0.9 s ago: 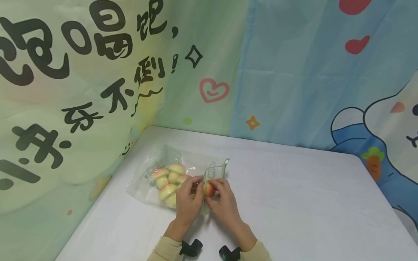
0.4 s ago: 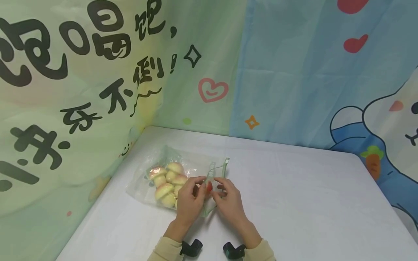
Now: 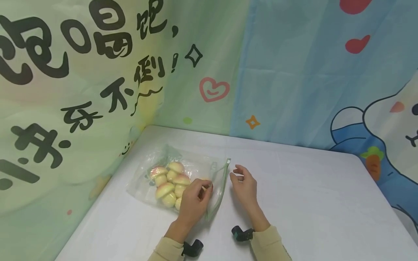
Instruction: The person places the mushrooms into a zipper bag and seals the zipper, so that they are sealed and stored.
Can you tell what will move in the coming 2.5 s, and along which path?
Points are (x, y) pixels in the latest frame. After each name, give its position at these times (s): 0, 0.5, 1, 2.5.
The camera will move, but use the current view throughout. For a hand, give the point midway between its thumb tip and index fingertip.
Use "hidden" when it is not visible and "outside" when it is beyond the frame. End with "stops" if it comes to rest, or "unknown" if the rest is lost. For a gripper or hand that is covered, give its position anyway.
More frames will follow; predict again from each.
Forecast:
left hand: (216, 185) (224, 190) (224, 161) (222, 152)
right hand: (237, 169) (231, 160) (227, 157) (224, 224)

